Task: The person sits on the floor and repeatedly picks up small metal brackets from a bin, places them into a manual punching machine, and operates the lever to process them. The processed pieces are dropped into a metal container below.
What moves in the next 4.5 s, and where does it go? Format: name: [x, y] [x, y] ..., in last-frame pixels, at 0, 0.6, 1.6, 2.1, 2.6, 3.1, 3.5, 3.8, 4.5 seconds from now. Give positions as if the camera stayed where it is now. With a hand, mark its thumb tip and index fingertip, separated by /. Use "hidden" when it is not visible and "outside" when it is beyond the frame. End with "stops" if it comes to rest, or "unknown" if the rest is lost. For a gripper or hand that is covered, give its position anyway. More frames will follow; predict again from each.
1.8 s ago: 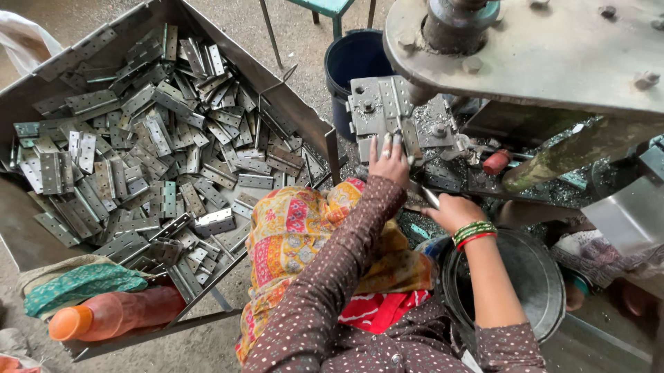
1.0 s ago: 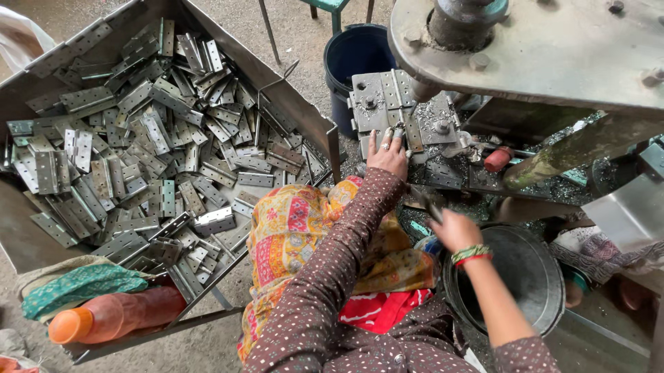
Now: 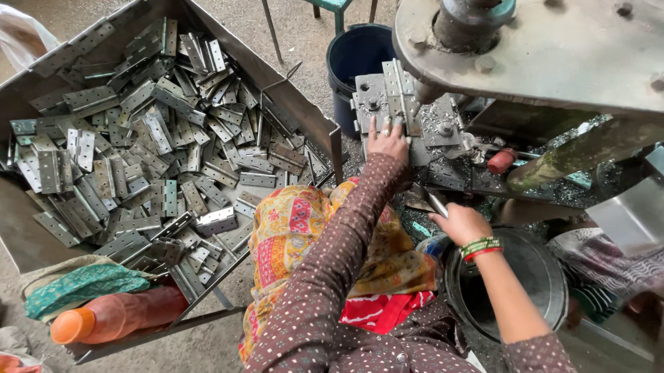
metal machine lever: [437, 205] [437, 205] [436, 207] [436, 207] [436, 207] [429, 224] [434, 210] [429, 220] [437, 208]
steel hinge: [405, 116] [402, 99] [414, 155] [388, 132] [407, 138] [407, 133] [404, 123] [405, 122] [402, 102]
left hand: [409, 141]/[401, 143] [404, 135]/[398, 135] [419, 169]/[421, 163] [397, 149]/[395, 130] [420, 159]/[402, 152] [405, 156]/[400, 145] [404, 147]/[400, 142] [401, 149]/[399, 149] [407, 138]/[400, 140]
right hand: [432, 219]/[449, 223] [429, 222]/[450, 223] [446, 200]/[456, 199] [444, 202]/[453, 200] [443, 202]/[452, 202] [421, 228]/[439, 227] [428, 223]/[445, 221] [422, 233]/[440, 235] [429, 221]/[448, 222]

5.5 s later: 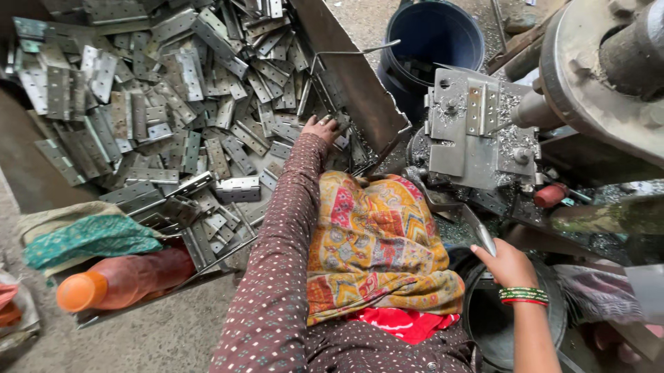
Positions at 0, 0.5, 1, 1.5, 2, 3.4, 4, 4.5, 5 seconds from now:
metal machine lever: [480, 232] [477, 230] [467, 227] [470, 221] [455, 237] [465, 224] stops
rust-tinted steel hinge: [338, 124] [324, 134] [457, 155] [474, 172] [476, 150] [475, 114] [475, 145] [493, 169] [453, 147]
left hand: [334, 140]/[345, 129] [315, 136]/[325, 118] [441, 160]/[444, 132] [461, 188]/[455, 163] [462, 163]/[455, 151] [460, 142]/[450, 144] [452, 179]/[448, 167] [474, 173]/[478, 166] [449, 168]/[429, 144]
right hand: [473, 248]/[488, 258] [471, 246]/[484, 256] [458, 239]/[475, 243] [461, 230]/[477, 234] [446, 247]/[457, 250] [455, 237]/[470, 243] [465, 230]/[476, 234] [458, 231]/[471, 235] [459, 233]/[473, 236]

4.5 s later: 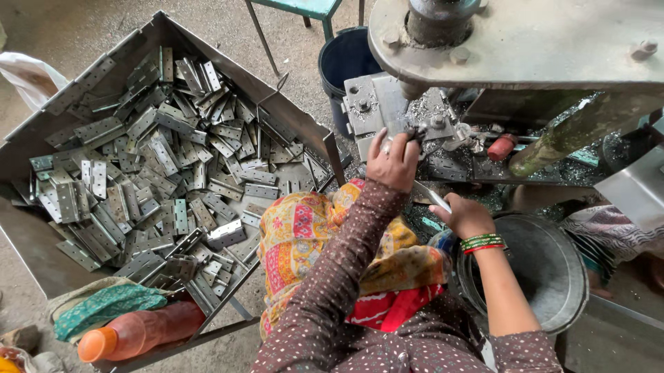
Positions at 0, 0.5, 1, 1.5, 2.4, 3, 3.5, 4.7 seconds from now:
metal machine lever: [437, 200] [438, 200] [440, 206] [439, 200] [436, 214] [444, 218] [452, 195] [438, 200]
rust-tinted steel hinge: [407, 138] [380, 134] [402, 132] [398, 121] [395, 107] [391, 97] stops
tarnished steel hinge: hidden hidden hidden hidden hidden hidden [255, 166] [354, 122]
left hand: [411, 149]/[411, 142] [396, 154]/[374, 141] [403, 156]/[398, 147] [402, 148]/[400, 145] [402, 140]/[398, 141] [400, 136]/[398, 132] [267, 183]/[265, 161] [338, 152]/[344, 134]
right hand: [431, 207]/[447, 207] [432, 209]/[449, 208] [433, 216]/[451, 214] [435, 215]/[452, 215] [429, 227]/[446, 228] [433, 226]/[449, 222] [453, 213]/[473, 218] [438, 215]/[457, 214]

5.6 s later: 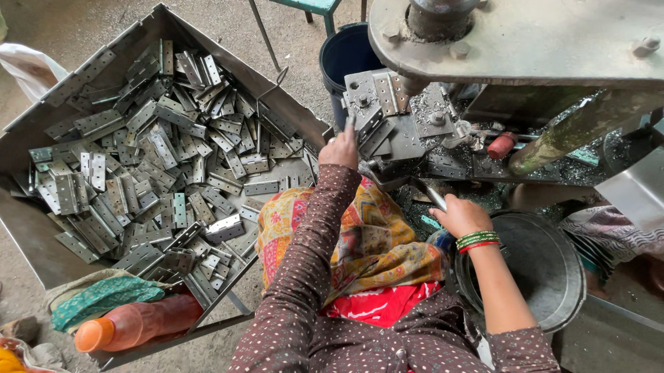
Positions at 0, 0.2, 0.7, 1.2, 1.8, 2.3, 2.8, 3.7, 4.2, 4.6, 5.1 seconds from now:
metal machine lever: [436, 198] [435, 197] [436, 194] [434, 214] [434, 208] [435, 214] [435, 214] [438, 201] stops
rust-tinted steel hinge: [392, 94] [392, 94] [391, 90] [391, 87] [389, 79] [390, 77] hidden hidden hidden hidden hidden
tarnished steel hinge: [371, 132] [372, 132] [401, 129] [400, 124] [397, 113] [398, 113] [396, 104] [399, 124] [412, 138] [387, 135] [403, 128]
left hand: [354, 140]/[351, 119] [377, 148]/[359, 127] [410, 150]/[400, 142] [403, 150]/[398, 145] [403, 139]/[398, 137] [403, 142]/[399, 140] [402, 133]/[397, 133] [406, 156]/[399, 154] [415, 145]/[409, 137] [384, 143]/[369, 124] [409, 148]/[399, 134]
right hand: [431, 211]/[449, 209] [431, 211]/[448, 209] [430, 205]/[450, 204] [427, 226]/[441, 229] [430, 221]/[445, 222] [429, 223]/[443, 225] [429, 226]/[442, 228] [432, 212]/[451, 212] [430, 210]/[448, 208] [431, 213]/[449, 212] [433, 215]/[450, 214]

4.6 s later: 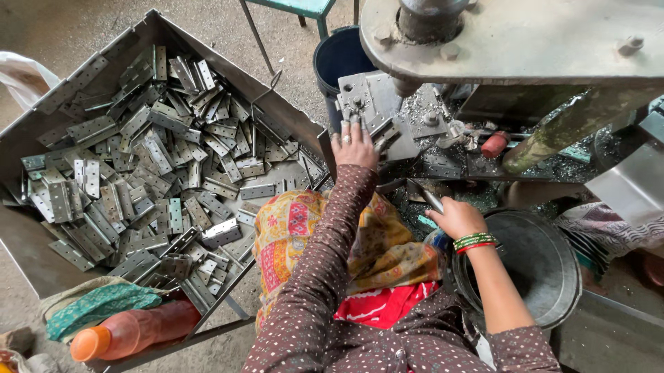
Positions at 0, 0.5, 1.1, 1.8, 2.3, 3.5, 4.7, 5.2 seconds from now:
metal machine lever: [432, 200] [434, 203] [433, 203] [432, 213] [432, 209] [444, 191] [441, 193] [432, 196]
tarnished steel hinge: [382, 136] [397, 128] [395, 127] [394, 115] [388, 105] [384, 96] stops
shiny steel hinge: hidden hidden hidden hidden hidden [253, 166] [281, 152] [376, 137]
left hand: [379, 144]/[363, 125] [404, 148]/[394, 135] [403, 150]/[394, 137] [398, 143]/[396, 134] [395, 138]/[392, 136] [271, 180]/[270, 163] [276, 165]/[272, 148] [360, 150]/[364, 129]
right hand: [427, 213]/[445, 211] [430, 215]/[446, 214] [430, 214]/[445, 213] [426, 223]/[443, 227] [429, 219]/[445, 224] [447, 207]/[471, 213] [443, 210]/[463, 211] [430, 211]/[448, 210]

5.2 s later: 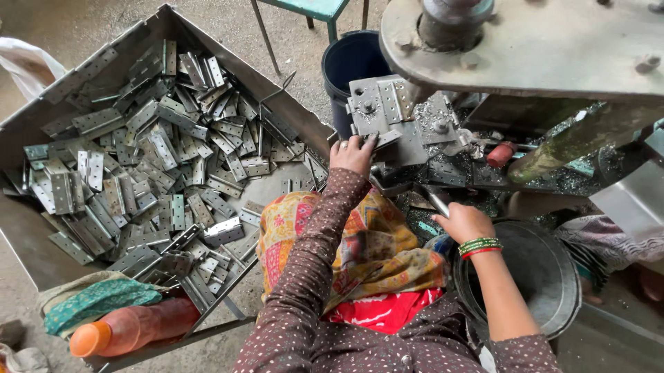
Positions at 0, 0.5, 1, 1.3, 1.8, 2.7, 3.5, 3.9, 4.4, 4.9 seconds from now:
metal machine lever: [437, 203] [434, 203] [436, 204] [439, 206] [464, 229] stops
shiny steel hinge: [384, 142] [380, 144] [375, 151] [395, 178] [439, 206] [437, 207] [438, 208] [438, 210] [436, 218] [431, 205]
left hand: [367, 154]/[373, 134] [361, 157]/[366, 141] [357, 164]/[354, 151] [376, 186]/[381, 178] [421, 221]/[420, 206] [410, 227]/[409, 210] [417, 225]/[415, 207] [411, 218]/[412, 210] [408, 219]/[417, 215] [413, 214]/[420, 211]
right hand: [434, 217]/[452, 217] [431, 217]/[448, 218] [429, 213]/[444, 201] [429, 213]/[440, 193] [450, 202]/[445, 192] [451, 206]/[442, 192] [447, 200]/[440, 196] [447, 205]/[440, 202] [449, 218]/[441, 210] [457, 200]/[447, 201]

